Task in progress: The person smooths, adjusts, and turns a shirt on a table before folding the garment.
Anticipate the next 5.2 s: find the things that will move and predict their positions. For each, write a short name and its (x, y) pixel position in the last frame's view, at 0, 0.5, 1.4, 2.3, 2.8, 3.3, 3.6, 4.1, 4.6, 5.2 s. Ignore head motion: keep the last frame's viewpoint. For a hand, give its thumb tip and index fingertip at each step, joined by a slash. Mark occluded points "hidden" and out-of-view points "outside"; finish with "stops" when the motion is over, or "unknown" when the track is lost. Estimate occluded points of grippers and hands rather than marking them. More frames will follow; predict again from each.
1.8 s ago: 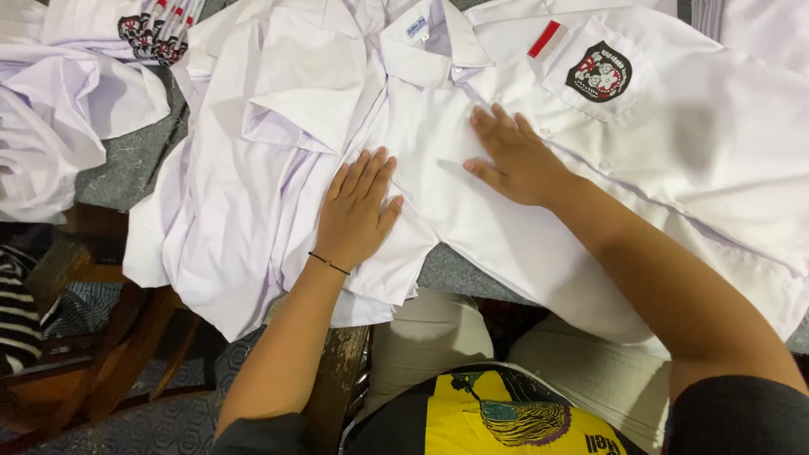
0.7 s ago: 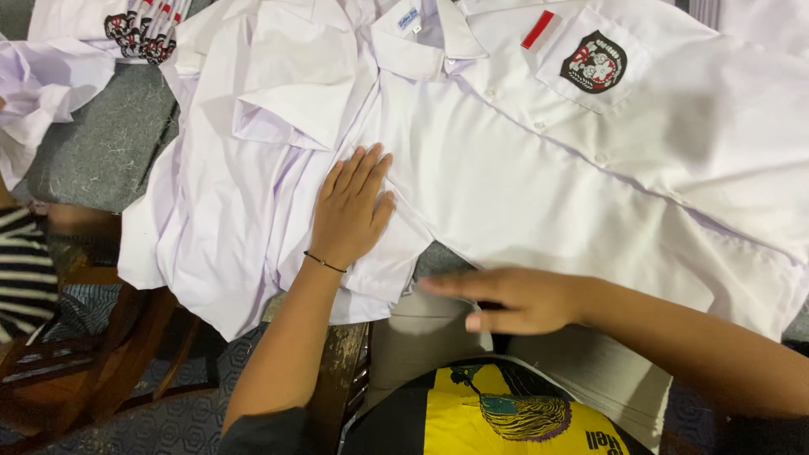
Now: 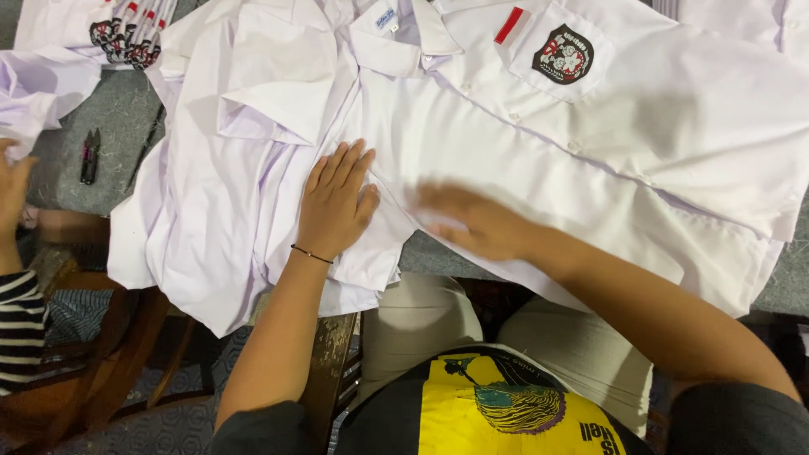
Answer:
white short-sleeved uniform shirt with pocket badge: (544, 142) (544, 142) (565, 152) (567, 138) (575, 134) (569, 152) (569, 154) (570, 157) (556, 128) (548, 116)
left hand: (373, 189)/(373, 154) (371, 188)/(372, 154) (372, 102)/(346, 59) (358, 25)/(354, 21) (432, 204)/(447, 166) (373, 177)/(405, 181) (403, 218)/(424, 200) (443, 70)/(453, 36) (331, 14)/outside (451, 184)/(465, 146)
right hand: (428, 229)/(408, 205) (443, 285)/(413, 273) (761, 226)/(808, 218) (758, 158)/(768, 170) (619, 306)/(636, 278) (647, 361)/(636, 342) (743, 301)/(730, 295) (726, 228)/(779, 188) (793, 150)/(795, 134) (728, 235)/(734, 253)

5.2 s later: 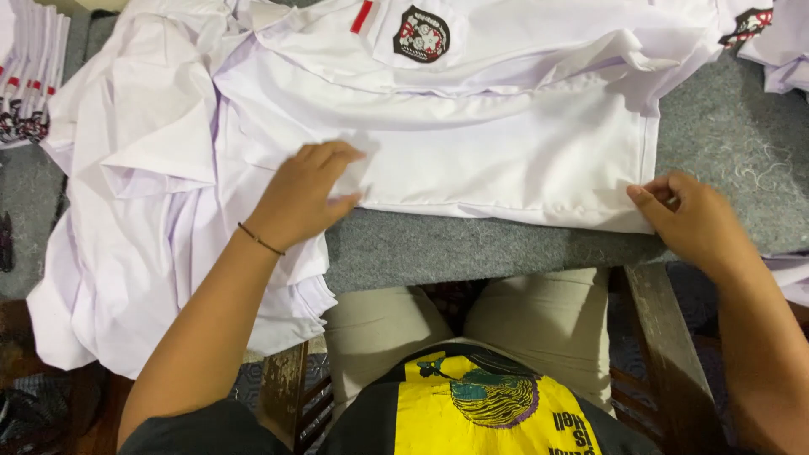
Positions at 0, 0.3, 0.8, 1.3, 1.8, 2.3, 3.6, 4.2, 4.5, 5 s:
left hand: (356, 198)/(361, 158) (328, 219)/(351, 180) (312, 224)/(339, 216) (316, 244)/(346, 228) (404, 189)/(416, 154) (405, 206)/(398, 166) stops
right hand: (631, 190)/(646, 205) (635, 217)/(654, 232) (665, 243)/(682, 251) (639, 273)/(655, 274) (435, 226)/(430, 198) (534, 205)/(551, 162) (677, 141)/(687, 120) (645, 153)/(663, 147) (651, 164)/(658, 190) (687, 171)/(667, 200)

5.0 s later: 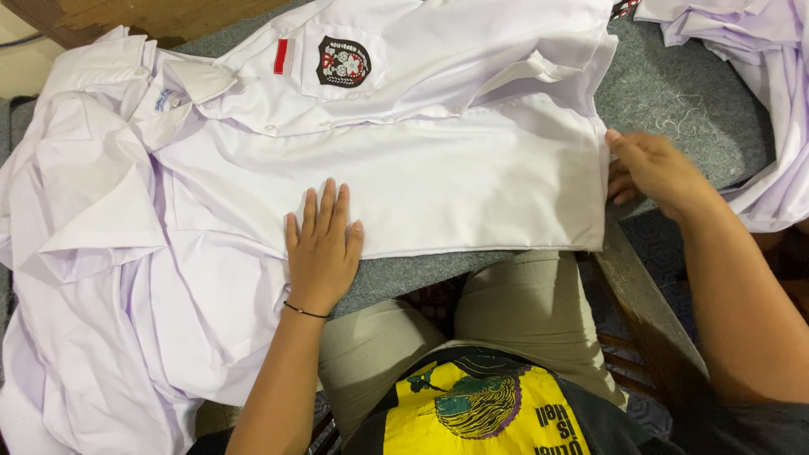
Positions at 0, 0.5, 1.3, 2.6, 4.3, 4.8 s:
white short-sleeved uniform shirt with pocket badge: (377, 133) (379, 136) (384, 134) (383, 135) (258, 231) (357, 138)
left hand: (356, 226)/(344, 188) (447, 187)/(436, 149) (580, 285)/(571, 277) (364, 268)/(351, 224) outside outside
right hand: (608, 134)/(599, 163) (596, 178)/(614, 205) (472, 198)/(471, 163) (552, 158)/(566, 114) (739, 121)/(694, 87) outside

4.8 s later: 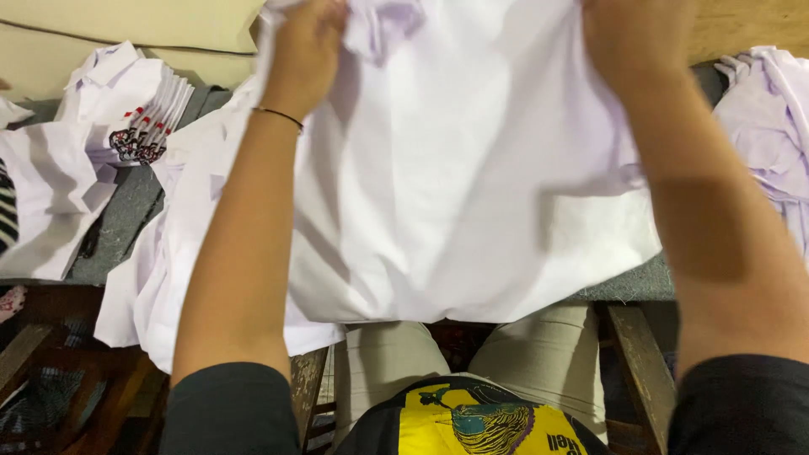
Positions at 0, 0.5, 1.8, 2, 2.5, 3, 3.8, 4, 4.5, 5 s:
white short-sleeved uniform shirt with pocket badge: (461, 158) (457, 211) (454, 215) (452, 215) (456, 218) (455, 225) (490, 200) (491, 207) (472, 188) (467, 203)
left hand: (333, 21)/(339, 28) (312, 245)/(310, 250) (316, 293)/(314, 268) (311, 290)/(310, 266) (311, 310)/(296, 279) (327, 167)/(312, 147) (347, 104)/(344, 101) (355, 121)/(350, 100) (315, 188)/(302, 191) (317, 208)/(321, 222)
right hand: (580, 34)/(586, 13) (512, 287)/(496, 244) (555, 273)/(568, 240) (601, 239)/(598, 229) (632, 324)/(622, 307) (539, 207)/(548, 162) (677, 86)/(673, 87) (645, 96)/(653, 96) (383, 199)/(375, 195) (331, 214)/(331, 206)

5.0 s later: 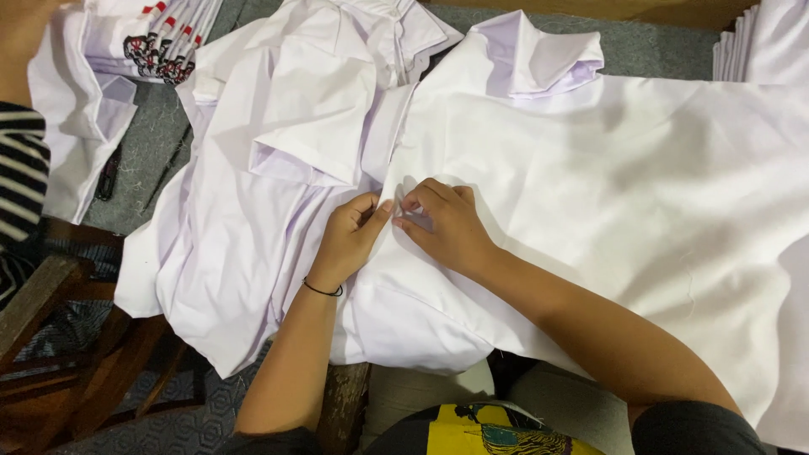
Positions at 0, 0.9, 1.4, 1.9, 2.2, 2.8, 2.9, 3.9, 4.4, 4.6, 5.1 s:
white short-sleeved uniform shirt with pocket badge: (588, 234) (577, 227) (597, 229) (656, 246) stops
left hand: (385, 204)/(387, 221) (379, 198)/(365, 221) (384, 200)/(385, 196) (490, 245)/(499, 208) (552, 279)/(546, 242) (538, 275)/(533, 238) (539, 275)/(533, 238) (536, 275)/(532, 239) outside (652, 395)/(672, 365) (626, 286)/(622, 222)
right hand: (404, 223)/(406, 210) (495, 401)/(500, 416) (569, 337)/(562, 334) (691, 300)/(712, 294) (705, 303)/(712, 310) (759, 411)/(764, 425) outside/(713, 430) outside (728, 316)/(715, 316) (782, 305)/(790, 271) (804, 320)/outside

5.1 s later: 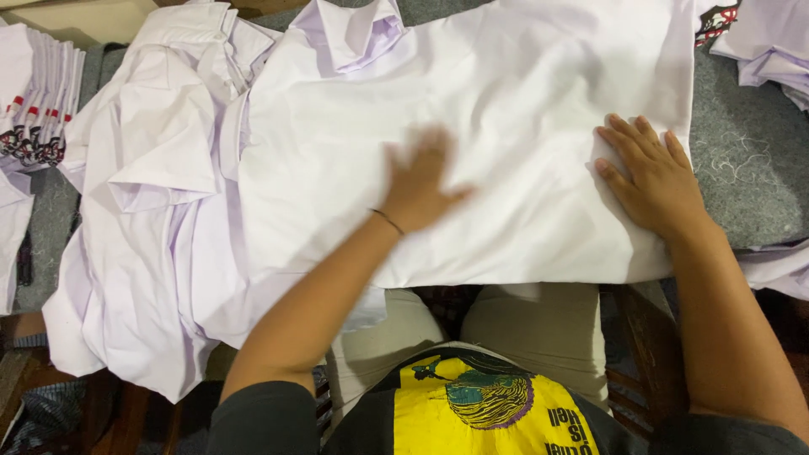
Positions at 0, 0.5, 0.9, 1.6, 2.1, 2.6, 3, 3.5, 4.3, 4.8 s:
white short-sleeved uniform shirt with pocket badge: (468, 145) (468, 145) (468, 145) (453, 155) (442, 151) stops
left hand: (471, 191)/(454, 140) (498, 177)/(505, 147) (532, 200)/(513, 140) (560, 185)/(565, 150) (624, 164)/(624, 127) (617, 129)/(612, 86) (611, 133)/(608, 90) (587, 82)/(591, 63) (575, 41)/outside (576, 40)/outside
right hand: (603, 165)/(602, 129) (642, 158)/(631, 134) (693, 158)/(697, 141) (712, 89)/(711, 85) (702, 59)/(689, 62) (680, 10)/(659, 22) outside/(635, 6) outside outside outside

